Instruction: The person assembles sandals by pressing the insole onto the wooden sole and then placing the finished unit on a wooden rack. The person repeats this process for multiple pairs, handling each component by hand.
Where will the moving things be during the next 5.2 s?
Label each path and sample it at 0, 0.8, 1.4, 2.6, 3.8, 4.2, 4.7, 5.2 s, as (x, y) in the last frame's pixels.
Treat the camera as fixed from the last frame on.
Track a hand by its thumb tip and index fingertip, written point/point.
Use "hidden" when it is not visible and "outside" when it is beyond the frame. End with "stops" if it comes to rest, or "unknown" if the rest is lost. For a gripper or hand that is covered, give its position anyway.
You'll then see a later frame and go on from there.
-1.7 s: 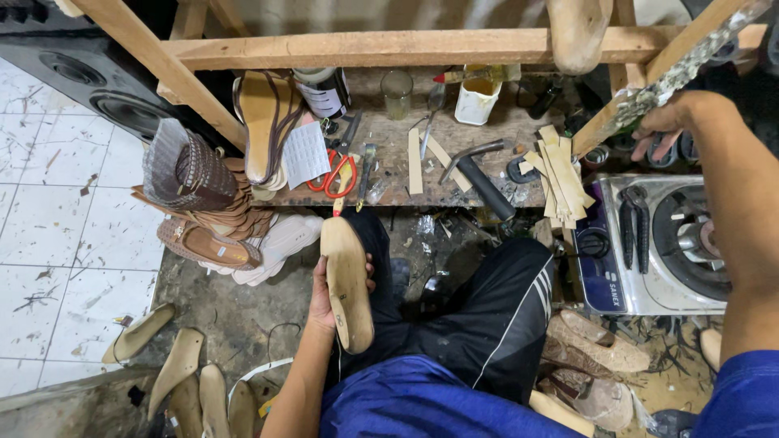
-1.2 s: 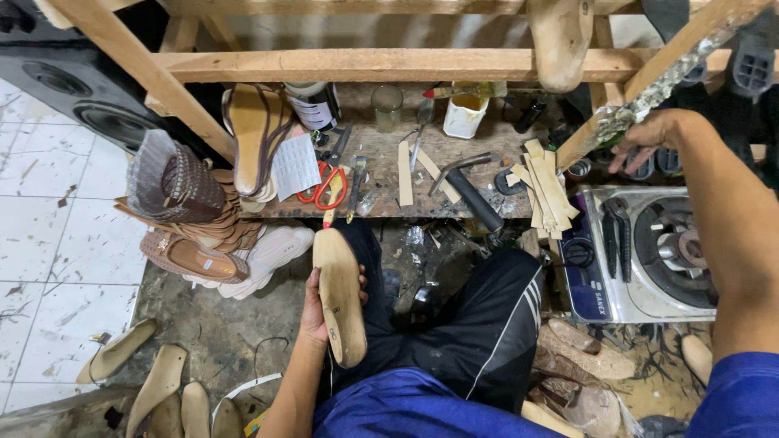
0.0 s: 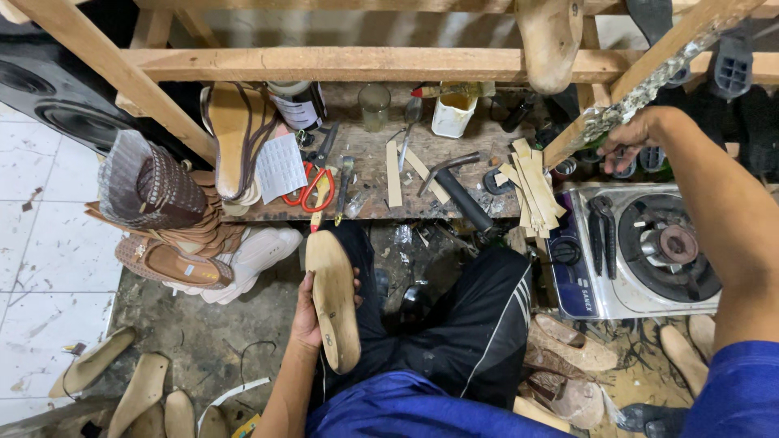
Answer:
wooden shoe last with brown-edged insole: (333, 301) (331, 303) (331, 303) (422, 383) (422, 383) (422, 383) (424, 387) (400, 348)
small clear plastic bag: hidden hidden (650, 110) (461, 185) (419, 143) (394, 141) (376, 152) (376, 152)
hammer with black handle: (460, 195) (460, 195) (460, 195) (460, 195) (460, 195) (452, 185) (491, 171) (505, 179)
left hand: (306, 273)/(347, 263) (304, 274)/(345, 264) (304, 276)/(343, 264) (426, 246)/(427, 223) (418, 149)/(422, 135) (390, 145)/(379, 128) (444, 356)/(428, 318) (397, 325)/(401, 298)
right hand: (579, 160)/(584, 175) (617, 113)/(623, 111) (659, 103)/(654, 90) (481, 183)/(476, 161) (447, 195)/(450, 183) (453, 210)/(462, 183) (499, 186)/(499, 157) (421, 412)/(445, 358)

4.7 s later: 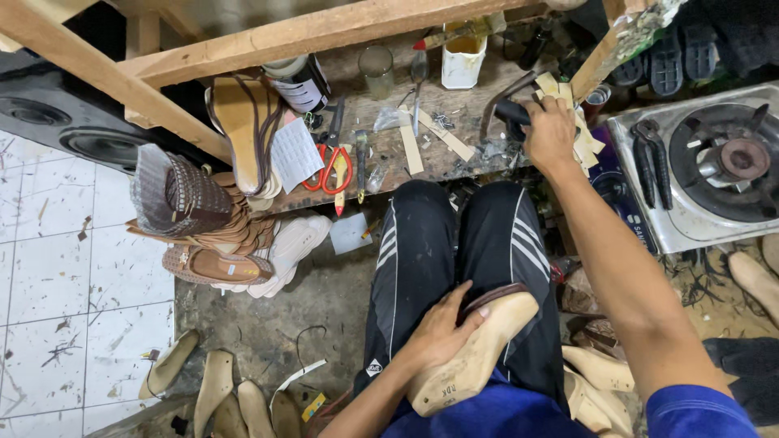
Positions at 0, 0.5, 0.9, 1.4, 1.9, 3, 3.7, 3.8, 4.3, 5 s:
wooden shoe last with brown-edged insole: (475, 348) (444, 313) (440, 323) (437, 328) (387, 277) (401, 257) (401, 258) (408, 252) (427, 213) (420, 211)
hammer with black handle: (514, 113) (529, 120) stops
left hand: (491, 315)/(469, 280) (437, 291)/(438, 264) (369, 274)/(436, 236) (443, 336)/(468, 269) (360, 238)/(413, 219) (355, 238)/(406, 196) (349, 232)/(408, 190) (377, 248)/(414, 186) (472, 232)/(500, 195) (396, 241)/(374, 200)
right hand: (525, 129)/(519, 98) (476, 373)/(492, 317) (459, 367)/(481, 321) (459, 369)/(486, 332) (460, 343)/(462, 277) (460, 325)/(444, 283) (460, 336)/(446, 281) (463, 330)/(445, 280) (494, 247)/(519, 211) (469, 241)/(413, 214)

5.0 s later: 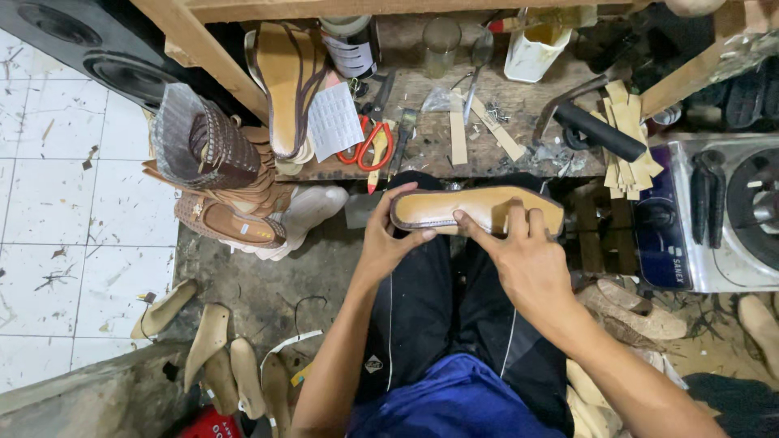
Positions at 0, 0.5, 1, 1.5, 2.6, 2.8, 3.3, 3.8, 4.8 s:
wooden shoe last with brown-edged insole: (476, 212) (483, 221) (487, 217) (500, 217) (504, 214) (506, 218) (498, 211) (491, 214) (500, 213)
hammer with black handle: (595, 129) (595, 129) (595, 129) (595, 129) (595, 129) (595, 129) (582, 116) (557, 186) (509, 223)
left hand: (432, 234)/(415, 187) (433, 240)/(421, 199) (440, 237)/(427, 195) (455, 239)/(443, 197) (458, 239)/(440, 195) (455, 240)/(440, 197) (453, 236)/(441, 194) stops
right hand: (510, 248)/(458, 210) (500, 121)/(501, 104) (502, 87)/(507, 86) (503, 106)/(500, 100) (446, 206)/(444, 195) (452, 232)/(440, 208) (569, 121)/(595, 95) (532, 212)/(544, 194) (491, 236)/(498, 202)

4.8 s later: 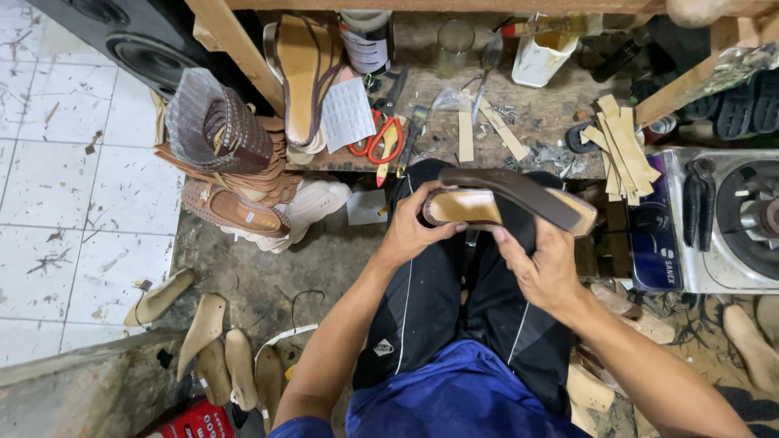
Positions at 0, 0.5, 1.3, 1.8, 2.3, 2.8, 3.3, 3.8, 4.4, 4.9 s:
wooden shoe last with brown-edged insole: (505, 209) (508, 206) (515, 229) (494, 240) (466, 156) outside outside outside stops
hammer with black handle: (517, 213) (527, 246) (575, 374) stops
darker wooden shoe last: (696, 11) (696, 11) (696, 11) (696, 11) (696, 11) (696, 11) (696, 11) (696, 11) (696, 11) outside
left hand: (459, 227)/(447, 187) (462, 224)/(452, 175) (509, 258)/(550, 194) (497, 230)/(510, 151) (488, 231)/(431, 141) outside outside (322, 122)/(311, 102) (315, 105)/(288, 79) (309, 104)/(287, 75)
right hand: (499, 226)/(506, 195) (513, 272)/(522, 248) (512, 331)/(516, 259) (501, 334)/(509, 262) (480, 268)/(513, 200) (511, 265)/(517, 245) (502, 301)/(500, 283) (513, 323)/(510, 311) outside outside

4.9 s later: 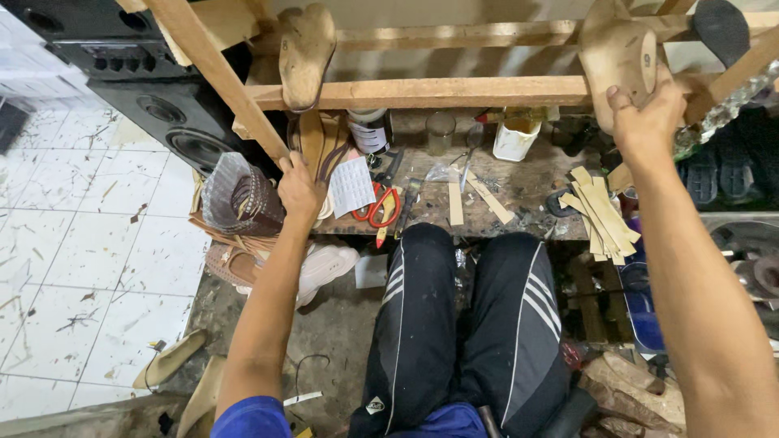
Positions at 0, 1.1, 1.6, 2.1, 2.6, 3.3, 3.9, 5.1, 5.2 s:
brown insole with yellow logo: hidden (310, 144) (474, 241) (483, 297) (449, 283) (453, 290) (436, 346) (412, 330) (419, 334)
darker wooden shoe last: (617, 63) (619, 46) (625, 92) hidden hidden hidden hidden hidden hidden
left hand: (320, 182)/(302, 160) (319, 175)/(293, 151) (447, 293)/(453, 268) (473, 322)/(481, 297) (412, 231)/(442, 219) (418, 243)/(459, 220) (411, 300)/(450, 289) (392, 287)/(433, 280) (401, 293)/(441, 286)
right hand: (614, 94)/(642, 65) (612, 90)/(682, 42) (508, 204)/(509, 190) (507, 243)/(523, 195) (477, 362)/(463, 352) (471, 369)/(453, 358) outside outside outside

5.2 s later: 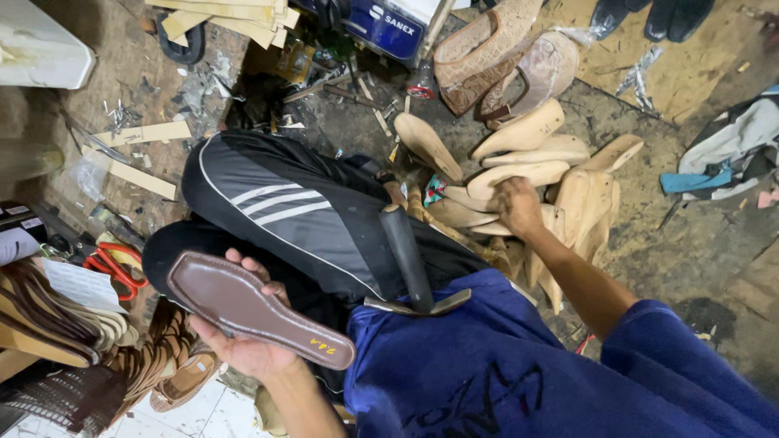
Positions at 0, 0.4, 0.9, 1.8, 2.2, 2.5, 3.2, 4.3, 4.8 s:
brown insole with yellow logo: (253, 308) (259, 286) (267, 271) (251, 282) (257, 267) (256, 282) (271, 284) (293, 282) (274, 286)
pale wooden shoe last: hidden (545, 251) (513, 215) (447, 141) stops
pale wooden shoe last: (573, 207) (573, 207) (573, 207) (573, 207) (562, 214) (548, 209) (505, 176) stops
pale wooden shoe last: (596, 209) (596, 209) (596, 209) (596, 209) (596, 209) (596, 209) (596, 209) (606, 204) (533, 156)
left hand: (188, 321)/(207, 261) (192, 302)/(207, 241) (233, 255)/(200, 239) (186, 294)/(210, 230) (192, 265)/(229, 213) (190, 275)/(227, 220) (211, 275)/(249, 227) (237, 270)/(273, 219) (215, 278)/(249, 225)
right hand: (502, 201)/(496, 187) (540, 218)/(571, 200) (519, 215)/(530, 191) (529, 241)/(532, 238) (539, 227)/(553, 225) (523, 225)/(534, 210) (602, 239)/(604, 237) (619, 231)/(645, 212) (564, 187)/(572, 181)

